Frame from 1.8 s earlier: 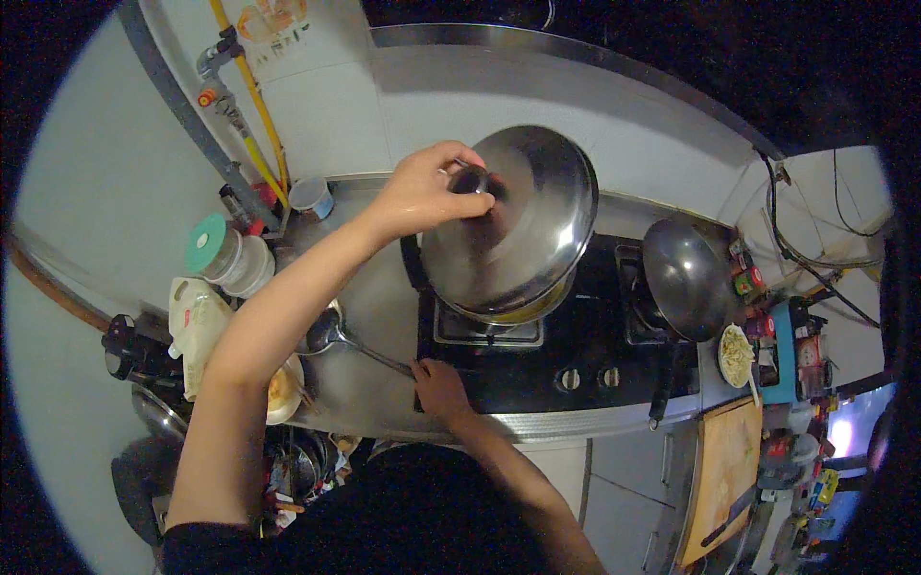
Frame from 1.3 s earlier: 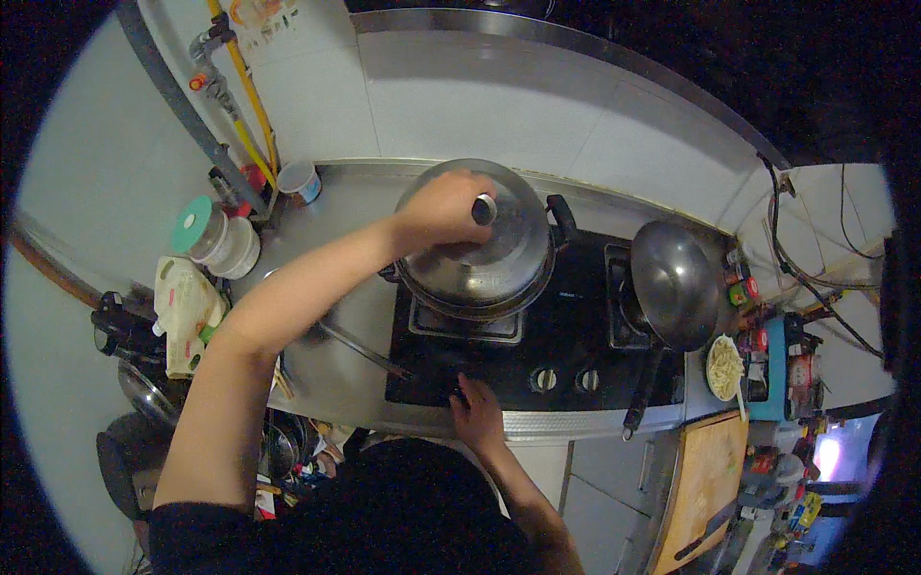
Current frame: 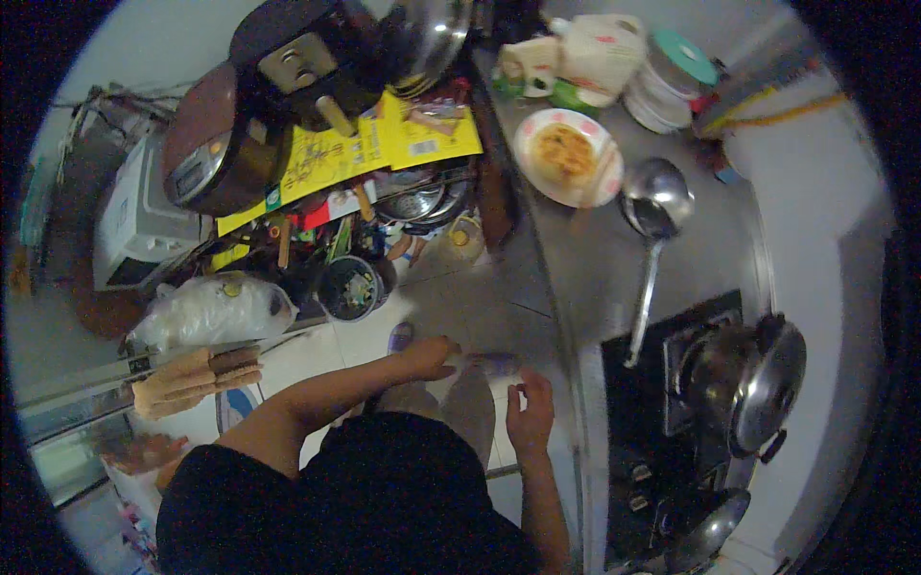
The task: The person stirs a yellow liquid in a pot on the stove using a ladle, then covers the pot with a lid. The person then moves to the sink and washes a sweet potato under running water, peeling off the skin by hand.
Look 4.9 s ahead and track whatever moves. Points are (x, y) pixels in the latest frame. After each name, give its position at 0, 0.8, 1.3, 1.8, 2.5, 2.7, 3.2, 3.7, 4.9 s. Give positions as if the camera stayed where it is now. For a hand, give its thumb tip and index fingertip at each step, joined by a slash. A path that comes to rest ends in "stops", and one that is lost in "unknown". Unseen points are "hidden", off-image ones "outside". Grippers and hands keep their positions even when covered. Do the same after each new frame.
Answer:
long tapered sweet potato: hidden hidden hidden (428, 289) outside outside outside outside outside
sweet potato with dark spots: hidden hidden hidden (413, 272) outside outside outside outside outside
left hand: (451, 373)/(460, 352) (423, 254)/(412, 243) (420, 257)/(413, 245) (427, 287)/(427, 269) outside/(425, 563) outside outside outside outside
right hand: (512, 391)/(524, 372) (431, 328)/(433, 321) (441, 327)/(443, 321) (438, 359)/(444, 352) outside outside outside outside outside

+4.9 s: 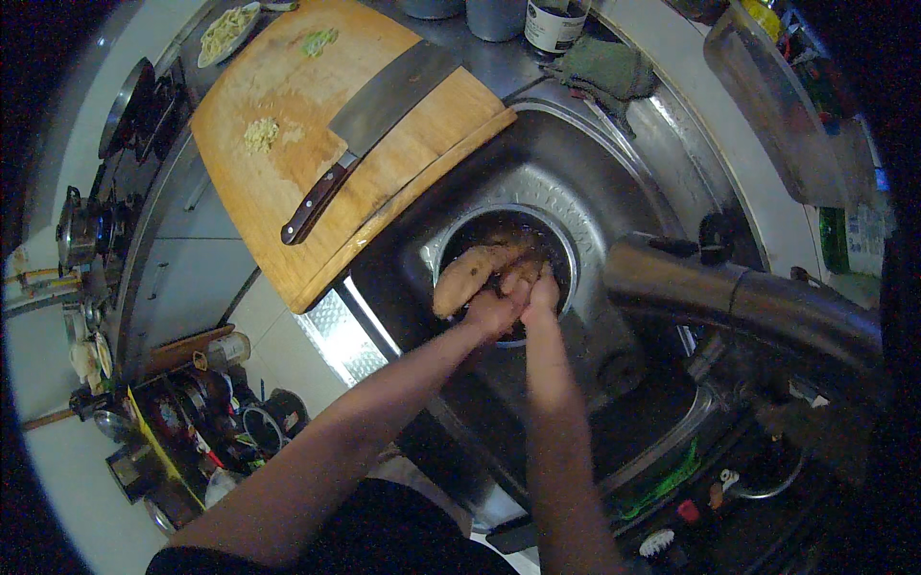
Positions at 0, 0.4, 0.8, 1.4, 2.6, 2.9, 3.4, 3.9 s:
long tapered sweet potato: (518, 280) (489, 306) (497, 305) (506, 304) (520, 288) (502, 305) (489, 304) (467, 289)
left hand: (529, 287)/(504, 288) (497, 264)/(486, 274) (494, 262)/(506, 277) (508, 271)/(521, 285) (535, 184)/(557, 237) (516, 218)/(555, 236) (485, 198)/(528, 229) (459, 163)/(493, 183)
right hand: (547, 258)/(523, 259) (508, 261)/(510, 261) (520, 261)/(523, 269) (534, 260)/(537, 277) (492, 320)/(513, 301) (492, 326)/(515, 295) (469, 331)/(512, 293) (476, 365)/(504, 283)

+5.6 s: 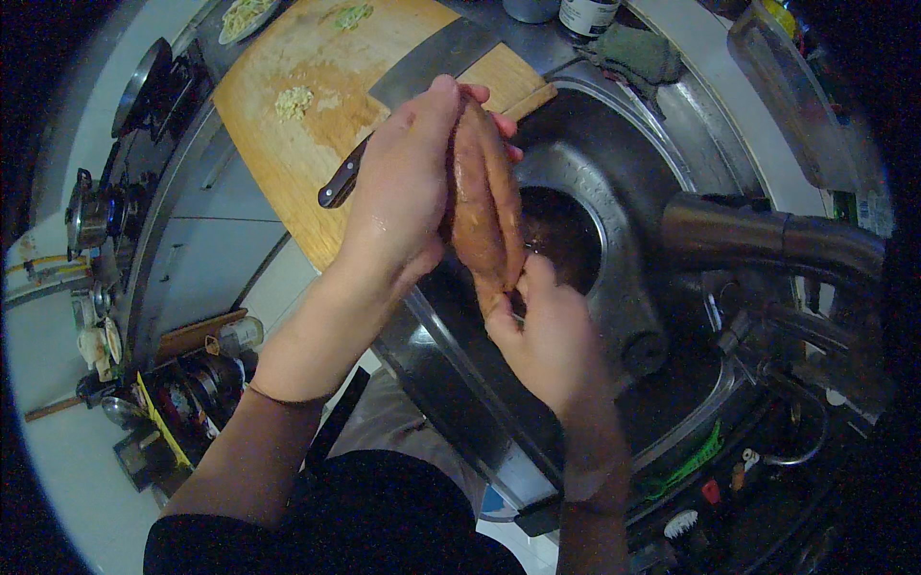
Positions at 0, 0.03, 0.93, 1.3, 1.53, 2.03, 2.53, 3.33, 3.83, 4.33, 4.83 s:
long tapered sweet potato: (485, 213) (486, 212) (486, 212) (496, 220) (501, 231) (478, 233) (483, 231) (513, 253) (523, 258) (513, 280) (515, 289)
left hand: (443, 78)/(489, 99) (445, 81)/(488, 101) (418, 82)/(468, 93) (432, 90)/(483, 105) (434, 109)/(478, 119) (416, 126)/(459, 134) (421, 132)/(463, 140) (494, 187)/(507, 203) (507, 188)/(529, 214) (507, 234)/(517, 254) (512, 281)/(499, 286)
right hand: (502, 300)/(518, 279) (501, 299)/(517, 279) (558, 317)/(576, 278) (535, 312)/(549, 286) (554, 303)/(558, 280) (536, 312)/(546, 284) (530, 295)/(537, 279) (542, 251)/(545, 251) (555, 249)/(540, 247) (524, 256)/(509, 248) (566, 244)/(552, 242)

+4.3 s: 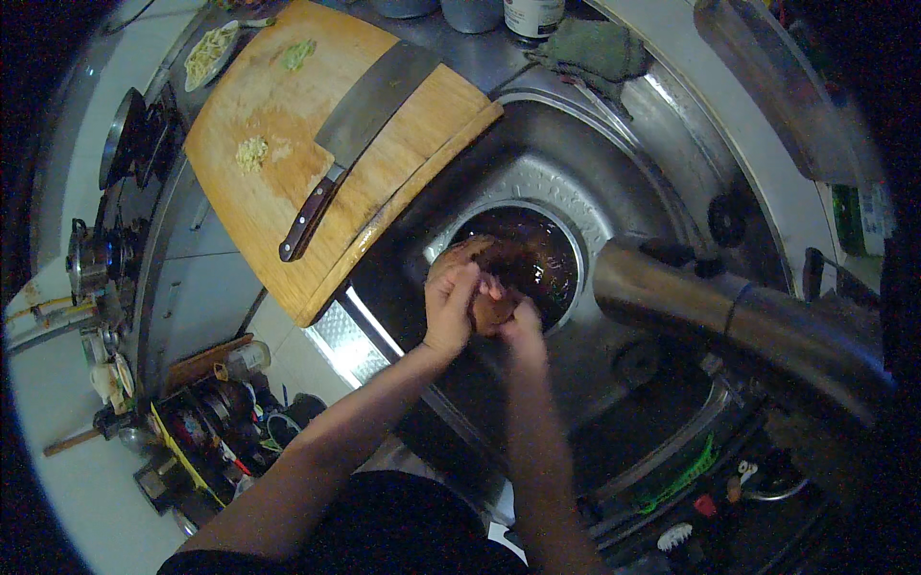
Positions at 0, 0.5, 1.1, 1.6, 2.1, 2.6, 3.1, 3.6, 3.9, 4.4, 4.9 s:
long tapered sweet potato: (491, 306) (501, 309) (496, 321) (515, 315) (529, 308) (536, 309) (503, 332) (494, 337) (487, 339) (494, 338) (488, 377)
left hand: (472, 268)/(486, 286) (493, 304)/(482, 308) (525, 310)/(518, 320) (530, 333)/(526, 306) (538, 334)/(537, 310) (522, 350)/(514, 323) (493, 372)/(477, 333) (491, 383)/(468, 327) (490, 379)/(466, 329) (494, 382)/(473, 330) (482, 413)/(495, 364)
right hand: (506, 276)/(491, 269) (552, 258)/(539, 256) (531, 260)/(531, 260) (549, 258)/(533, 263) (549, 261)/(544, 270) (541, 282)/(555, 258) (530, 268)/(527, 265) (576, 263)/(506, 282) (514, 281)/(504, 254) (529, 271)/(517, 259) (593, 257)/(534, 285)

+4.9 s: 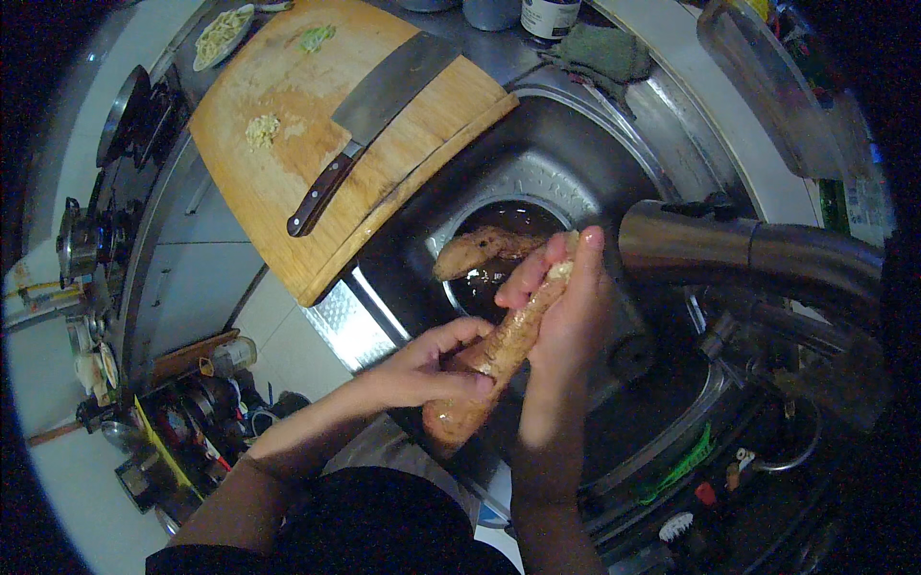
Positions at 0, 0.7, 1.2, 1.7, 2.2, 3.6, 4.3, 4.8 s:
long tapered sweet potato: (501, 349) (501, 316) (497, 305) (502, 308) (501, 323) (495, 292) (504, 298) (510, 296)
left hand: (493, 388)/(504, 340) (495, 367)/(470, 310) (487, 360)/(463, 301) (492, 365)/(466, 307) (502, 395)/(480, 328) (489, 365)/(456, 298) (491, 361)/(468, 298) (490, 357)/(475, 300)
right hand: (603, 228)/(546, 256) (534, 254)/(536, 237) (505, 268)/(527, 231) (508, 268)/(520, 262) (569, 246)/(503, 239) (592, 275)/(562, 231) (550, 274)/(551, 266) (560, 261)/(565, 259)

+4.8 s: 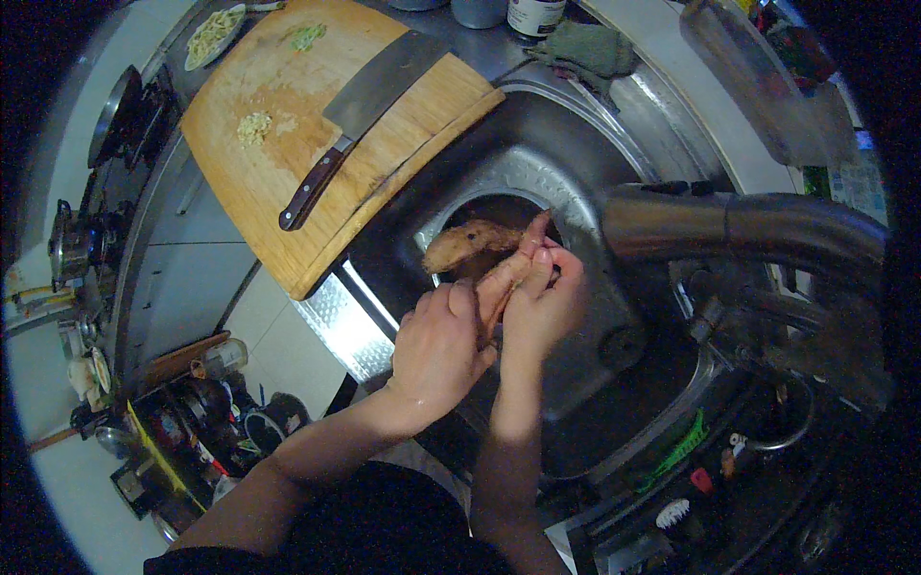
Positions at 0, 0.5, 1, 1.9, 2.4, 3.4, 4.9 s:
long tapered sweet potato: (499, 285) (477, 277) (466, 250) (470, 250) (509, 233) (472, 289) (497, 307)
sweet potato with dark spots: (463, 243) (463, 243) (463, 243) (463, 243) (463, 243) (463, 243) (472, 277)
left hand: (481, 346)/(464, 290) (469, 265)/(503, 273) (425, 207)/(496, 246) (433, 206)/(501, 246) (528, 247)/(513, 233) (479, 249)/(483, 256) (487, 265)/(479, 265)
right hand: (547, 250)/(552, 249) (591, 293)/(609, 281) (448, 329)/(502, 248) (442, 360)/(511, 268) (521, 272)/(530, 256) (506, 248)/(519, 259) (500, 238)/(512, 240)

